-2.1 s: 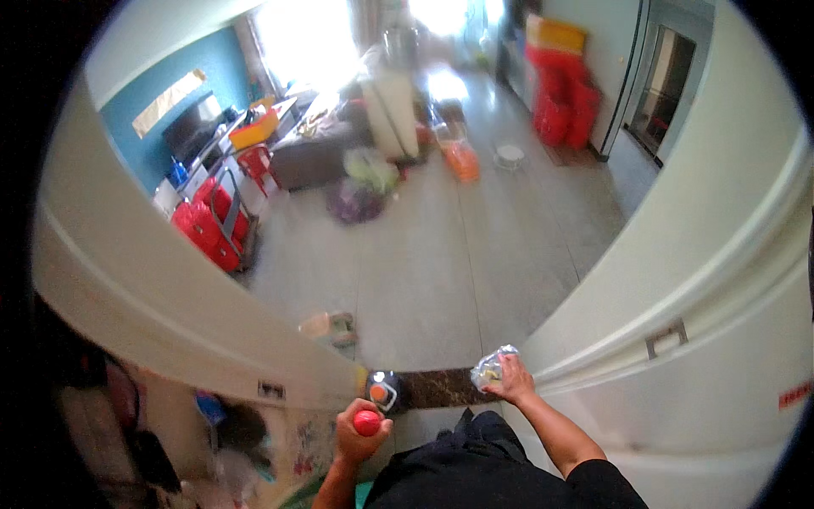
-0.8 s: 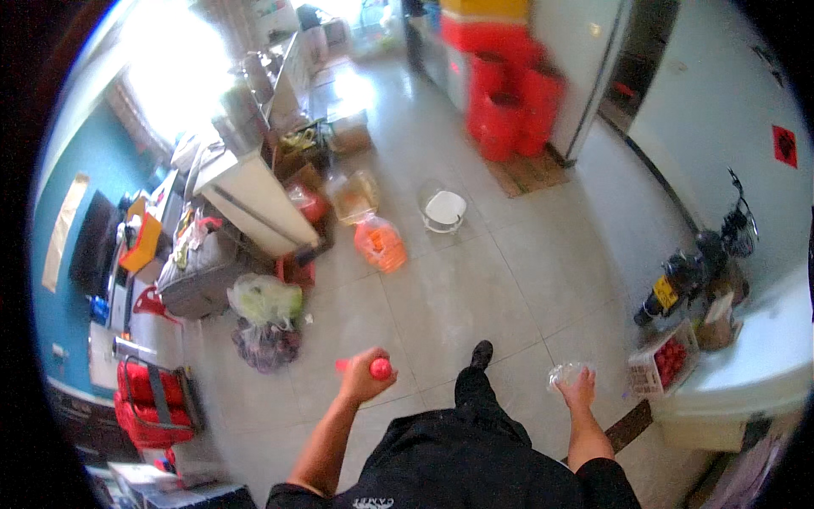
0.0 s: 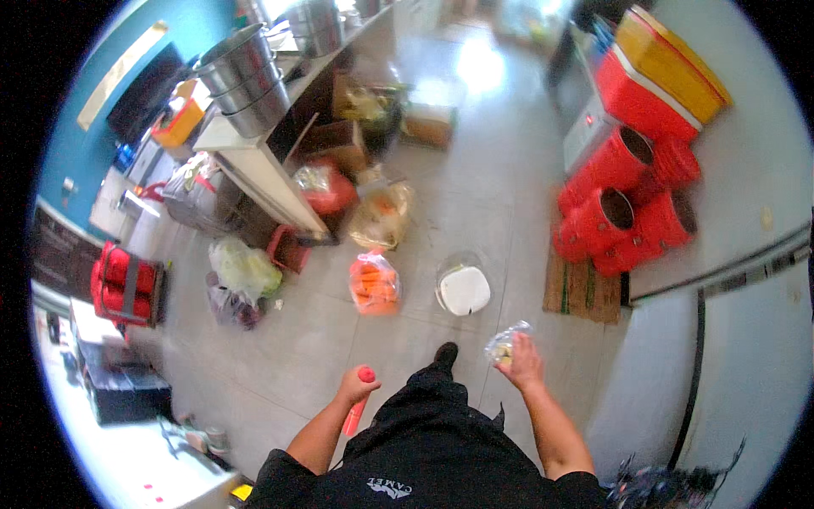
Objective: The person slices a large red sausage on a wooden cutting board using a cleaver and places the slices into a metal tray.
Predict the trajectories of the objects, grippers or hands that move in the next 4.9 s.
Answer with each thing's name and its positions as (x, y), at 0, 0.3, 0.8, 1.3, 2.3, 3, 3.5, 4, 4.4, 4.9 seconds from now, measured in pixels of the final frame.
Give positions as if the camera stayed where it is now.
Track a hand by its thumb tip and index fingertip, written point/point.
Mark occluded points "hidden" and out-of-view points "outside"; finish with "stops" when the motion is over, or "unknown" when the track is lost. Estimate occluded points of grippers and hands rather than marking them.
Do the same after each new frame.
large red sausage: (360, 397) (415, 329) (456, 328) (497, 255) (486, 78) (472, 37) (467, 25) (454, 19) outside outside
small clear plastic bag of food: (507, 345) (439, 230) (378, 173) (378, 173) (378, 173) hidden hidden hidden hidden hidden
left hand: (377, 383)/(367, 378) (429, 331)/(418, 320) (467, 319)/(455, 323) (487, 242)/(486, 246) (490, 75)/(485, 75) (477, 37)/(470, 37) (471, 25)/(466, 25) (461, 20)/(457, 21) outside outside
right hand: (496, 365)/(516, 333) (443, 255)/(442, 211) (530, 227)/(521, 207) (547, 152)/(545, 149) (554, 94)/(556, 101) (550, 79)/(551, 83) (516, 33)/(518, 38) (517, 28)/(520, 33) (520, 36)/(521, 39) outside

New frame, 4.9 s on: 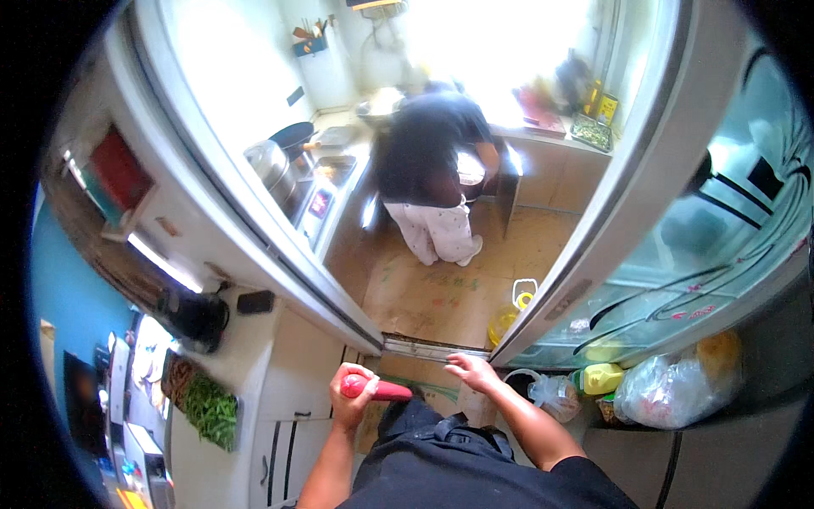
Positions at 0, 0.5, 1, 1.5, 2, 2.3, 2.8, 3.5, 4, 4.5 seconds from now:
large red sausage: (375, 389) (420, 243) (493, 184) (519, 150) (518, 156) (524, 148) (506, 143) (473, 135) (464, 115) (461, 116)
cleaver with a reddish handle: hidden hidden (518, 111) (518, 111) (518, 111) (518, 111) (518, 111) (512, 115) (534, 115) (513, 101)
left hand: (376, 381)/(366, 375) (433, 227)/(426, 218) (468, 178)/(475, 165) (510, 173)/(511, 168) (515, 168)/(516, 162) (516, 163)/(514, 160) (514, 152)/(507, 151) (487, 145)/(479, 143) (475, 122)/(466, 119) (476, 123)/(469, 122)
right hand: (448, 371)/(451, 359) (417, 280)/(426, 263) (470, 187)/(479, 185) (500, 152)/(503, 148) (518, 140)/(511, 143) (537, 194)/(539, 196) (505, 194)/(504, 203) (528, 141)/(523, 131) (561, 140)/(550, 135) (535, 126)/(531, 123)

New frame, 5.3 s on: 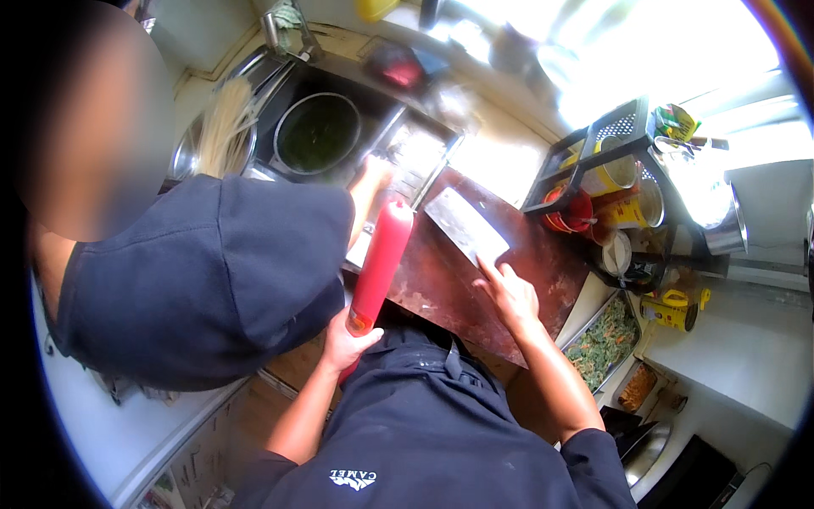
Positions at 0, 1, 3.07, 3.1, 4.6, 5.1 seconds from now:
large red sausage: (376, 280) (412, 299) (471, 270) (471, 270) (474, 276) (483, 279)
cleaver with a reddish handle: (472, 233) (477, 209) (492, 196) (491, 194) (553, 332) (548, 326)
left hand: (379, 333)/(371, 311) (397, 346)/(387, 329) (399, 161)/(377, 142) (404, 164)/(382, 143) (477, 292)/(512, 275) (509, 297)/(535, 283)
right hand: (481, 288)/(483, 260) (490, 258)/(491, 230) (494, 246)/(511, 212) (498, 241)/(507, 216) (530, 365)/(539, 362) (536, 357)/(539, 351)

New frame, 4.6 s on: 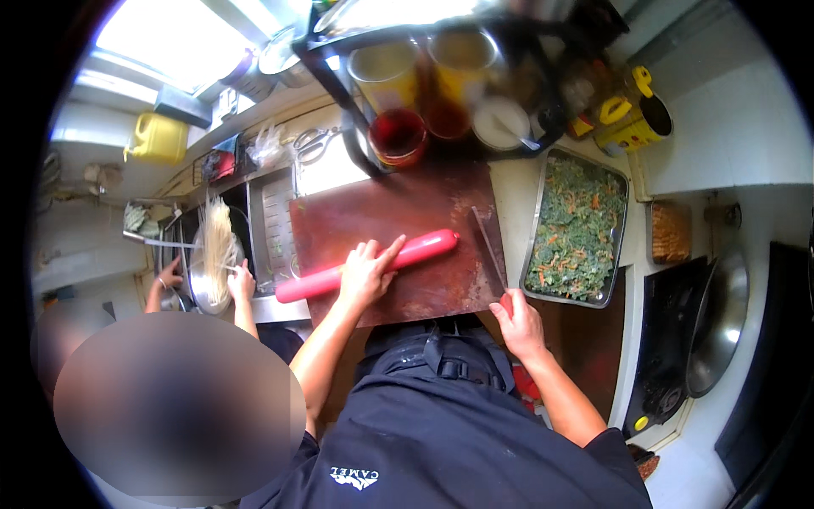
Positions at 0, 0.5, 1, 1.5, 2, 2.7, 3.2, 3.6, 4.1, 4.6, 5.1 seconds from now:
large red sausage: (368, 266) (371, 265) (370, 263) (367, 265) (367, 264) (347, 270) (282, 322) (213, 343) (194, 327) (207, 317) (219, 308)
cleaver with a reddish handle: (491, 257) (475, 256) (470, 249) (451, 221) (466, 211) (457, 211) stops
left hand: (393, 272)/(404, 236) (423, 256)/(434, 225) (426, 254)/(437, 226) (428, 256)/(438, 227) (428, 258)/(434, 225) (380, 277)/(369, 242) (323, 329)/(292, 275) (259, 360)/(209, 303) (199, 347)/(186, 295) (194, 343)/(180, 293) (199, 340)/(183, 285)
right hand: (493, 304)/(507, 293) (489, 294)/(493, 284) (485, 289)/(490, 284) (466, 260)/(473, 256) (473, 250)/(483, 231) (414, 251)/(410, 239) (304, 317)/(307, 305) (231, 308)/(235, 305) (230, 293)/(234, 290) (266, 296)/(268, 298) (290, 334)/(282, 330)

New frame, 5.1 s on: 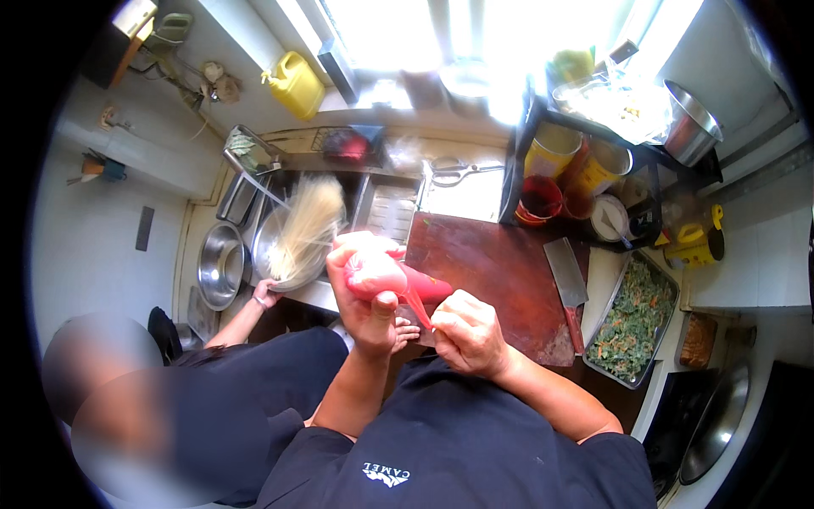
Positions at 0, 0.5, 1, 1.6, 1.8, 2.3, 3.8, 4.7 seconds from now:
large red sausage: (398, 280) (407, 278) (392, 265) (391, 268) (406, 263) (433, 279) (464, 283) (464, 262)
left hand: (391, 303)/(360, 239) (404, 306)/(382, 236) (363, 277)/(360, 220) (381, 278)/(348, 214) (417, 283)/(377, 229) (428, 293)/(434, 249) (436, 242)/(437, 246) (433, 249)/(429, 249)
right hand: (434, 331)/(437, 325) (452, 308)/(453, 305) (480, 312)/(483, 307) (515, 285)/(526, 268) (485, 291)/(500, 247) (433, 310)/(441, 240) (432, 318)/(463, 239) (417, 288)/(441, 221)

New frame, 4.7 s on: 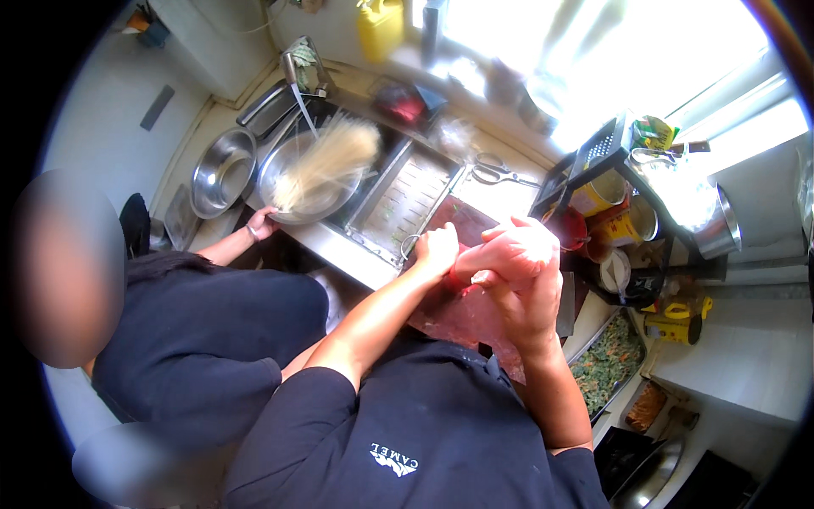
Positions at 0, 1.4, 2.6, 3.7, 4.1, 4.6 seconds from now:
large red sausage: (490, 261) (500, 298) (481, 292) (490, 292) stops
cleaver with a reddish handle: (567, 305) (567, 305) (573, 314) (522, 315) (516, 311) (511, 309)
left hand: (449, 236)/(444, 235) (491, 313)/(495, 300) (468, 311)/(468, 289) (474, 311)/(477, 283) stops
right hand: (470, 273)/(519, 219) (566, 307)/(556, 303) (539, 342)/(561, 333) (507, 354)/(513, 347) (502, 353)/(510, 350) (497, 354)/(505, 351)

